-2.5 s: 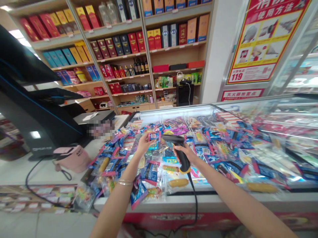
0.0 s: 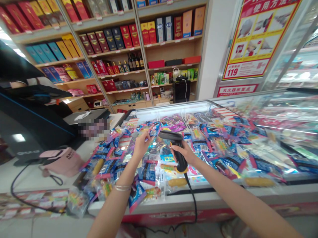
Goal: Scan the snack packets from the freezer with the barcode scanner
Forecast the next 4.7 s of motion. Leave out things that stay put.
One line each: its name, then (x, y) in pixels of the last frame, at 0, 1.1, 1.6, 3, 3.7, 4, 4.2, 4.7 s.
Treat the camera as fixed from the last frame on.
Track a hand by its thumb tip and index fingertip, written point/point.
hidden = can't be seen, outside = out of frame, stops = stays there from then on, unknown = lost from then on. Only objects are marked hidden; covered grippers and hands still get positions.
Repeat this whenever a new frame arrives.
black and yellow barcode scanner: (177, 146) (176, 147) (176, 147) (176, 148) (177, 147) (176, 147) (177, 147) (207, 133)
blue and pink snack packet: (153, 133) (152, 133) (152, 132) (150, 131) (152, 131) (152, 132) (152, 132) (169, 129)
left hand: (152, 137)/(148, 141) (153, 137)/(149, 131) (153, 137)/(150, 129) (149, 132)/(147, 130) (149, 133)/(149, 132) (150, 133)/(149, 133) (150, 133)/(149, 133) (171, 129)/(170, 130)
right hand: (171, 146)/(173, 150) (171, 146)/(173, 152) (171, 148)/(172, 151) (169, 149)/(172, 154) (172, 146)/(172, 150) (172, 146)/(172, 150) (172, 145)/(172, 148) (202, 130)/(202, 136)

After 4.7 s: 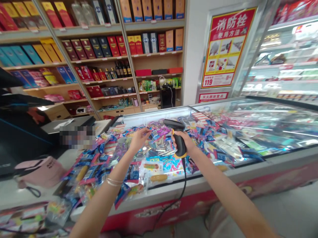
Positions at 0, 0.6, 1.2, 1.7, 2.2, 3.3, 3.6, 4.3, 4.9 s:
black and yellow barcode scanner: (178, 134) (232, 141) (232, 141) (202, 136) (157, 148) (158, 150) (159, 148) (160, 146) (161, 146)
blue and pink snack packet: (151, 133) (186, 129) (187, 131) hidden hidden hidden hidden hidden hidden
blue and pink snack packet: hidden hidden hidden hidden hidden (122, 134) (130, 136) (131, 135) (132, 136)
left hand: (152, 133)/(151, 133) (188, 132)/(184, 126) (190, 134)/(185, 125) (138, 131)/(135, 126) (124, 141)/(126, 136) (121, 135)/(120, 131) (129, 136)/(124, 135) (134, 136)/(127, 135) (135, 138)/(129, 135)
right hand: (174, 132)/(174, 137) (230, 138)/(229, 140) (229, 137)/(228, 140) (196, 134)/(196, 136) (150, 148)/(153, 151) (151, 150)/(154, 152) (152, 149)/(155, 150) (154, 146)/(156, 148) (154, 145)/(157, 148)

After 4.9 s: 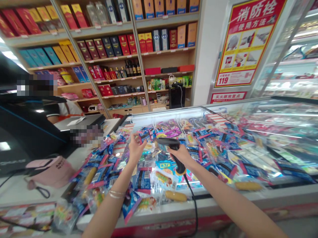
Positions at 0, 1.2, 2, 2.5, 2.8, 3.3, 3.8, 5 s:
black and yellow barcode scanner: (175, 151) (263, 151) (256, 136) (179, 145) (174, 150) (174, 151) (174, 153) (180, 144)
blue and pink snack packet: (143, 137) (200, 136) hidden hidden hidden hidden hidden hidden
clear packet with yellow corn snack: hidden hidden hidden (145, 145) (150, 147) (143, 138) stops
left hand: (146, 139)/(139, 135) (205, 139)/(199, 132) (155, 132)/(154, 125) (147, 146)/(148, 140) (152, 149)/(152, 142) (146, 139)/(144, 135) (147, 140)/(146, 135) (148, 140)/(146, 136)
right hand: (166, 149)/(170, 153) (253, 144)/(259, 147) (244, 132)/(247, 134) (172, 144)/(174, 146) (167, 150)/(169, 152) (166, 151)/(169, 153) (167, 154)/(170, 157) (173, 144)/(175, 145)

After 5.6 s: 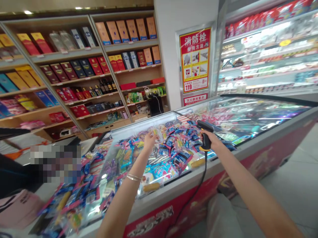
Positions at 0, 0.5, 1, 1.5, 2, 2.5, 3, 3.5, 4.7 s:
black and yellow barcode scanner: (205, 134) (212, 135) (211, 136) (207, 135) (147, 144) (142, 153) (143, 153) (141, 152) (142, 148)
clear packet with yellow corn snack: (155, 134) (170, 127) (168, 128) hidden hidden hidden hidden hidden hidden
left hand: (158, 134)/(157, 132) (174, 133)/(173, 127) (174, 136)/(174, 131) (143, 130)/(145, 126) (110, 151)/(110, 147) (122, 145)/(118, 141) (119, 148)/(116, 142) (117, 154)/(115, 145) (117, 154)/(116, 147)
right hand: (199, 131)/(201, 132) (207, 132)/(208, 134) (205, 132)/(207, 134) (201, 133)/(202, 133) (141, 144)/(143, 145) (137, 154)/(138, 155) (137, 154)/(138, 155) (135, 154)/(139, 156) (135, 149)/(138, 150)

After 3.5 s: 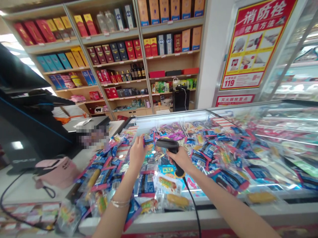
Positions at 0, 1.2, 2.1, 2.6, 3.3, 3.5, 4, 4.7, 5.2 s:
black and yellow barcode scanner: (173, 152) (176, 148) (273, 155) (273, 154) (195, 145) (174, 152) (174, 156) stops
blue and pink snack packet: (148, 140) (147, 139) (213, 148) (215, 148) hidden hidden hidden hidden hidden
left hand: (145, 145)/(144, 135) (145, 145)/(144, 137) (223, 152)/(210, 140) (227, 154)/(207, 138) (140, 146)/(137, 136) (142, 145)/(144, 137) (153, 149)/(156, 144) (146, 148)/(144, 140) (149, 149)/(148, 139)
right hand: (166, 152)/(169, 156) (168, 147)/(171, 150) (263, 150)/(266, 151) (263, 150)/(267, 150) (187, 143)/(189, 144) (168, 150)/(170, 152) (167, 155)/(168, 157) stops

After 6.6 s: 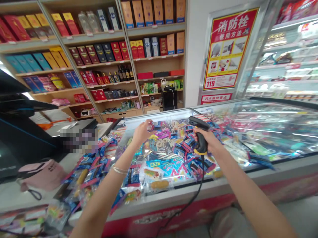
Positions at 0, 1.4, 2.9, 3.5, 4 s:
black and yellow barcode scanner: (200, 133) (236, 137) hidden (158, 147) (159, 147)
left hand: (154, 131)/(152, 122) (172, 131)/(167, 126) (138, 138)/(136, 138) stops
right hand: (193, 130)/(195, 131) (225, 133)/(227, 133) unknown

